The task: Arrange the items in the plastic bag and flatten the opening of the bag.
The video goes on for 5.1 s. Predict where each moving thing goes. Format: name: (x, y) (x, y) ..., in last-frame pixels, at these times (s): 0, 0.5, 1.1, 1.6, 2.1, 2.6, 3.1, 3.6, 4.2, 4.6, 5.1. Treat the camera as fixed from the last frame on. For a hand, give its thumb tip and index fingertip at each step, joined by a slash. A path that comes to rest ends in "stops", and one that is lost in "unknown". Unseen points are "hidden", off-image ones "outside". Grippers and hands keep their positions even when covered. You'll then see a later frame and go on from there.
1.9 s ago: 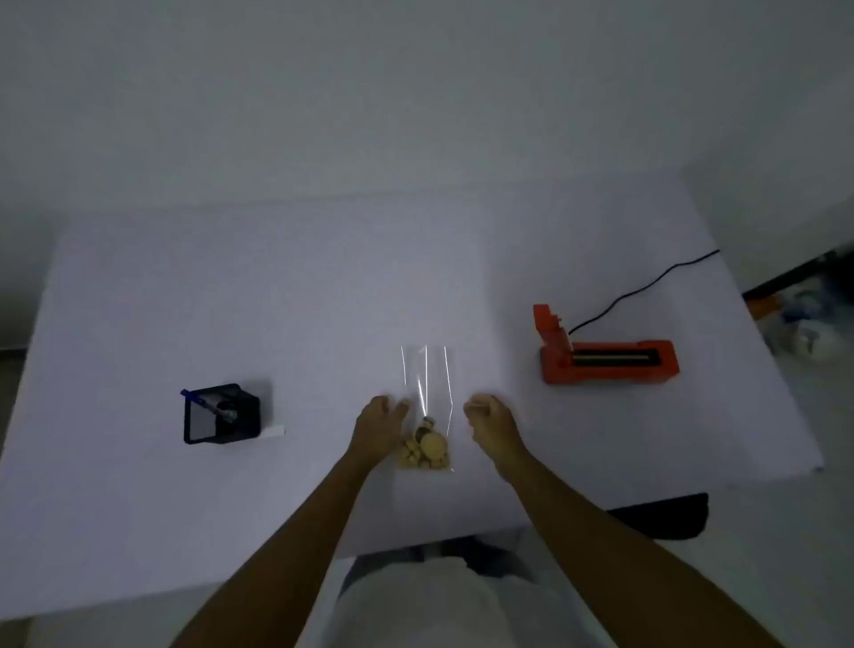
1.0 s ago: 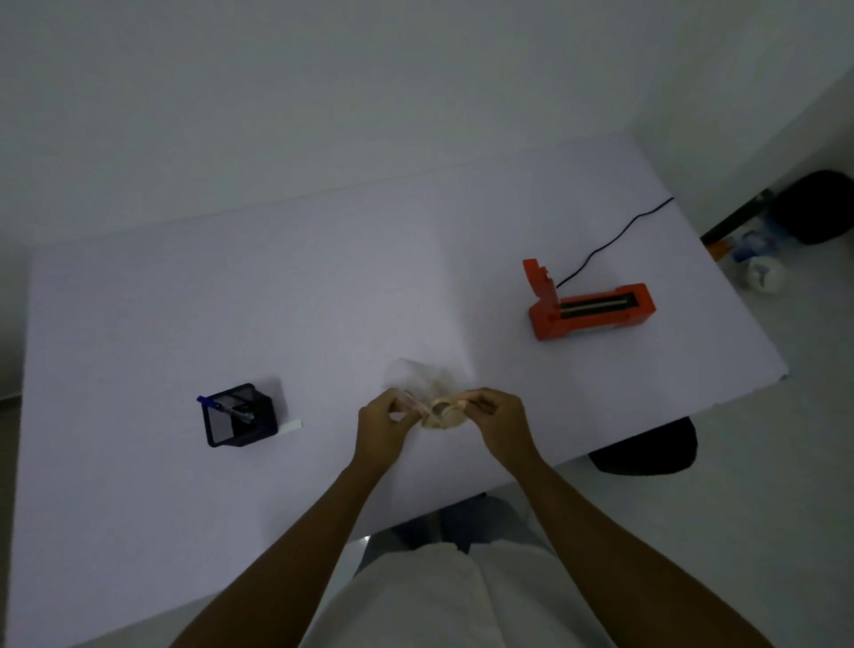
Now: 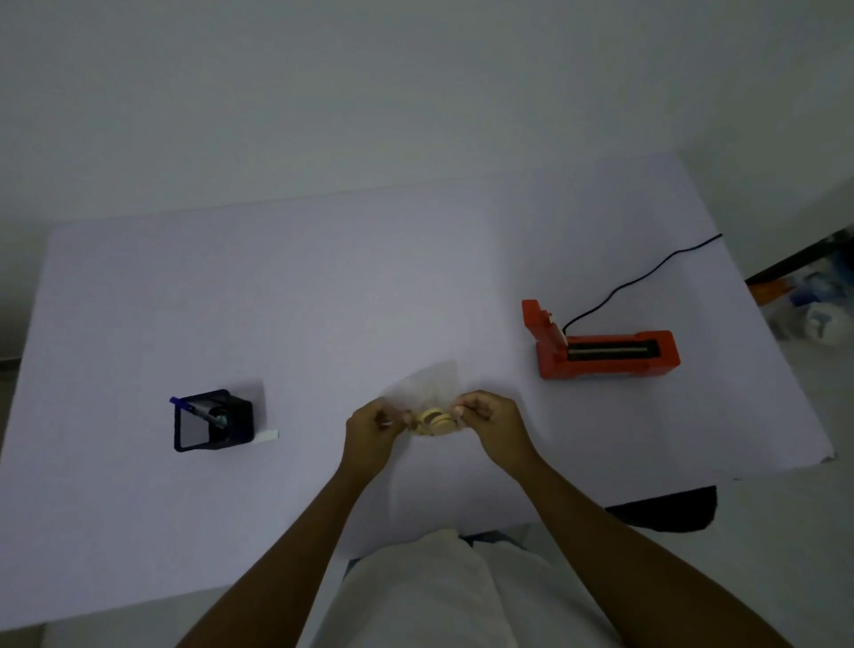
clear plastic bag of biscuits: (434, 408) (434, 402) (438, 411) (434, 412) (445, 398) (447, 392) (438, 400) (438, 407) (433, 424) stops
left hand: (406, 419)/(402, 415) (404, 417)/(405, 412) (404, 409)/(408, 408) (397, 407)/(403, 401) (413, 414)/(418, 417) (428, 416)/(429, 400) (417, 407)/(423, 413) (409, 413)/(420, 418) (411, 418)/(410, 436) (410, 423)/(409, 439) (405, 418)/(396, 416)
right hand: (459, 412)/(455, 411) (464, 407)/(462, 406) (454, 413)/(450, 409) (461, 399)/(454, 399) (469, 384)/(458, 390) (469, 374)/(462, 392) (442, 410)/(441, 406) (454, 411)/(450, 416) (448, 423)/(467, 436) (447, 420)/(472, 420) (443, 427)/(434, 427)

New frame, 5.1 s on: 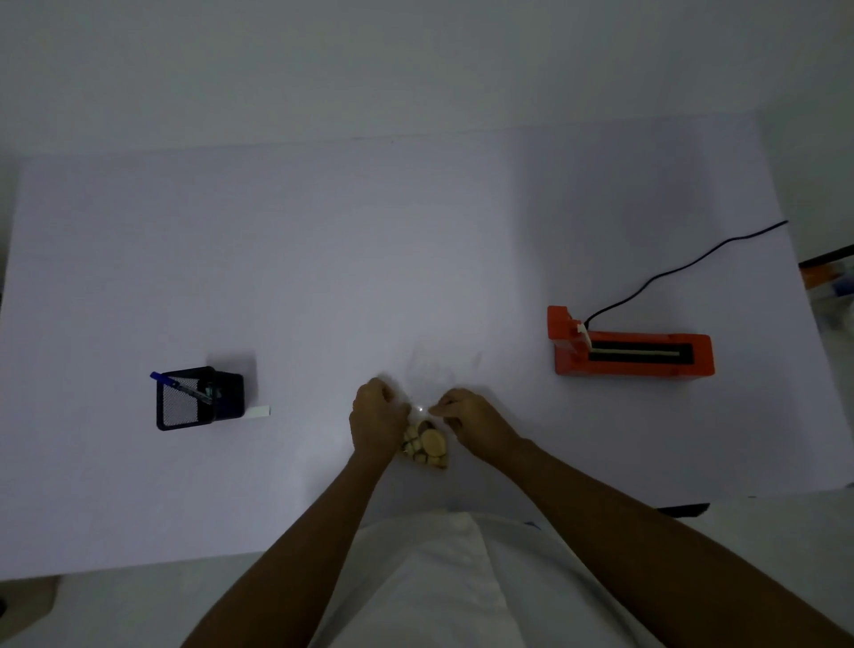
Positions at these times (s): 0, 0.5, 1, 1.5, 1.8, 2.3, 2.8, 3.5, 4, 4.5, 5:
clear plastic bag of biscuits: (430, 414) (434, 405) (433, 415) (434, 407) (436, 407) (434, 409) (435, 404) (434, 407) (436, 412) (431, 408) (452, 428)
left hand: (404, 407)/(394, 406) (435, 448)/(425, 435) (445, 449)/(429, 411) (444, 456)/(429, 410) (444, 458)/(429, 414) (443, 459)/(429, 414) (445, 457)/(431, 410) (446, 457)/(432, 411) (443, 370)/(410, 346) (443, 365)/(436, 372) (438, 394)/(441, 396)
right hand: (445, 421)/(435, 418) (446, 406)/(438, 392) (429, 369)/(405, 378) (461, 318)/(438, 327) (472, 301)/(441, 310) (450, 322)/(424, 336) (459, 384)/(428, 391) (484, 329)/(455, 338) (482, 328)/(455, 339) (484, 329)/(460, 340) (499, 405)/(474, 413)

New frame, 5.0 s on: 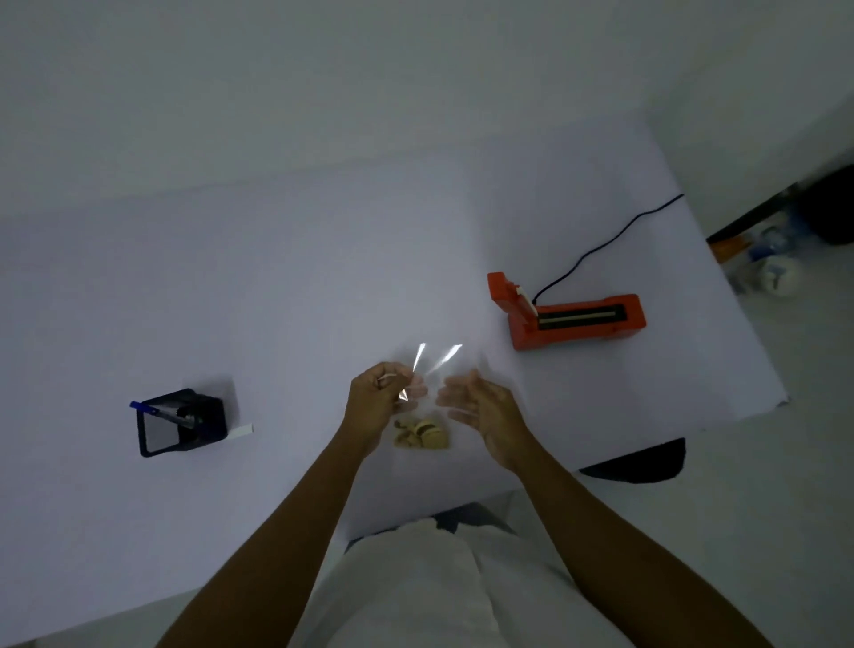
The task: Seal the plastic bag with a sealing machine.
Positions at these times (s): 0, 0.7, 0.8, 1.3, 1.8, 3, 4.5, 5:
clear plastic bag of biscuits: (427, 404) (564, 390) (582, 380) (597, 367) stops
orange heat sealer with hinged lid: (567, 321) (567, 321) (567, 321) (567, 321) (567, 321) (593, 313) (620, 310) (626, 307)
left hand: (409, 375)/(413, 378) (538, 379)/(544, 381) (557, 365)/(563, 367) (568, 345)/(575, 351) (568, 347)/(577, 350) (519, 321)/(504, 278) (570, 312)/(562, 280) (615, 306)/(606, 272)
right hand: (465, 374)/(445, 388) (592, 381)/(583, 385) (609, 366)/(600, 374) (618, 357)/(610, 366) (613, 360)/(607, 368) (610, 357)/(604, 364) (611, 358)/(609, 367) (615, 356)/(612, 367)

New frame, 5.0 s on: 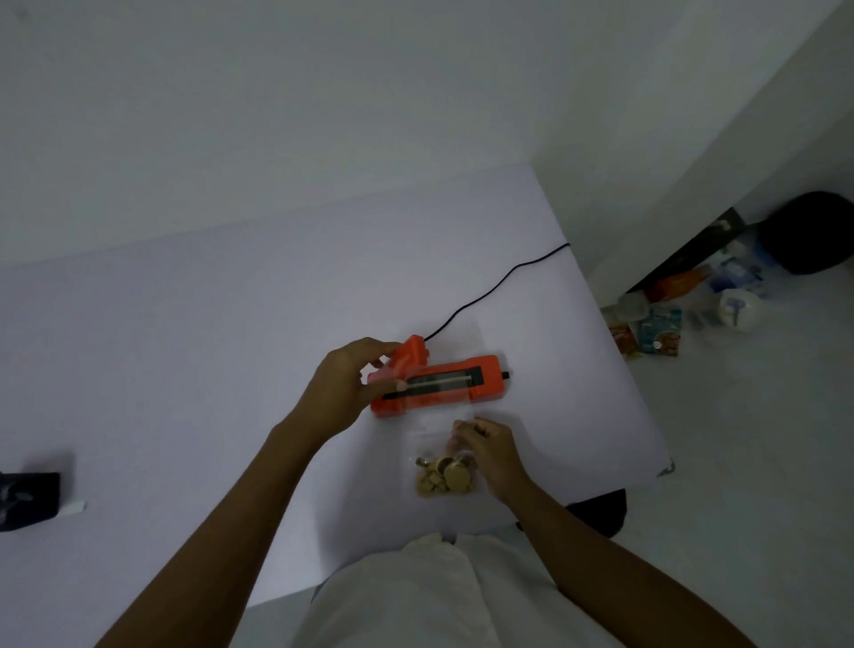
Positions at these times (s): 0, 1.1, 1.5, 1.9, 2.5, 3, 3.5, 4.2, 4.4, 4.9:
left hand: (404, 385)/(403, 346) (460, 382)/(460, 358) (462, 385)/(454, 372) (461, 384)/(453, 371) (458, 382)/(450, 370) (458, 380)/(451, 369) (454, 379)/(453, 368) (394, 378)/(394, 345) (369, 383)/(371, 352) (319, 394)/(322, 363)

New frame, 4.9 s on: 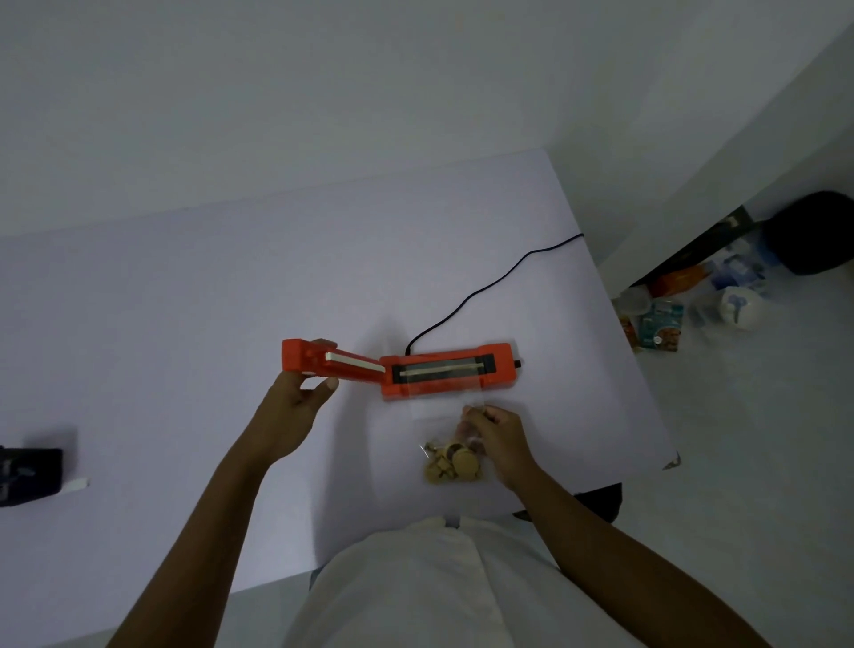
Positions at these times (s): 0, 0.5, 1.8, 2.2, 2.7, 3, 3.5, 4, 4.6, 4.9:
clear plastic bag of biscuits: (446, 430) (445, 431) (446, 417) (448, 412) stops
left hand: (333, 378)/(338, 346) (339, 396)/(327, 372) (419, 389)/(422, 398) (417, 384)/(426, 390) (416, 381)/(427, 394) (417, 383)/(427, 392) (416, 379)/(427, 382) stops
right hand: (466, 411)/(462, 424) (465, 413)/(461, 423) (474, 382)/(468, 393) (476, 375)/(470, 384) (494, 376)/(496, 340) (484, 385)/(490, 342) stops

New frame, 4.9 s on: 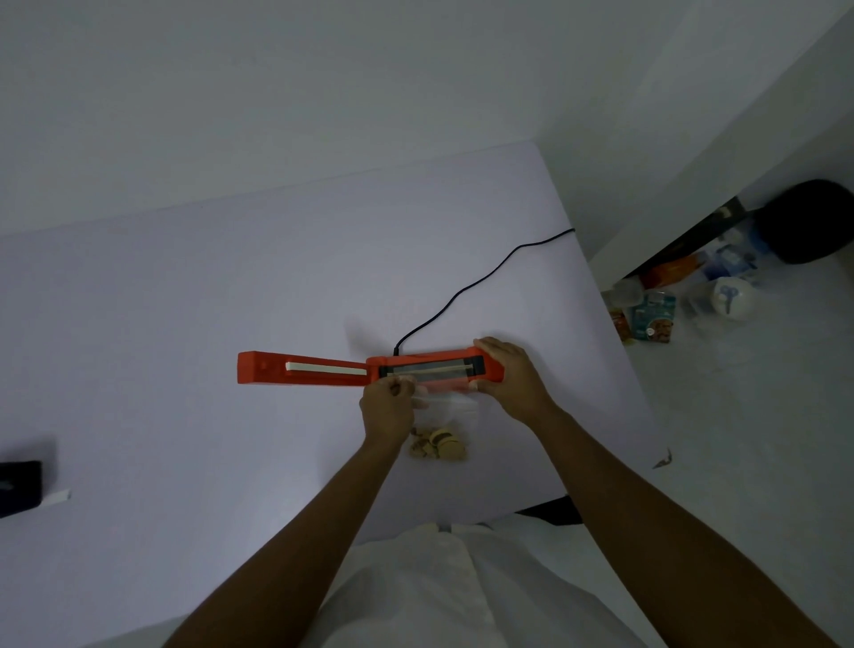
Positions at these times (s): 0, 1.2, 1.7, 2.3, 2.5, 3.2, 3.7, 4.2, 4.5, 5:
clear plastic bag of biscuits: (438, 414) (439, 412) (447, 407) (440, 411) (439, 410) (464, 394) (446, 387) (377, 425) (272, 453) (161, 481)
left hand: (404, 381)/(416, 385) (406, 379)/(416, 392) (427, 362)/(431, 383) (413, 380)/(417, 382) (404, 369)/(411, 379) (450, 337)/(459, 355) (420, 357)/(430, 363) (341, 400)/(357, 401) (217, 437)/(239, 432) (99, 446)/(119, 447)
right hand: (471, 387)/(480, 343) (470, 388)/(479, 344) (468, 388)/(479, 343) (469, 387)/(479, 342) (469, 387)/(479, 342) (464, 383)/(470, 351) (467, 386)/(471, 352) (416, 443)/(402, 412) (312, 461)/(304, 458) (194, 479)/(190, 483)

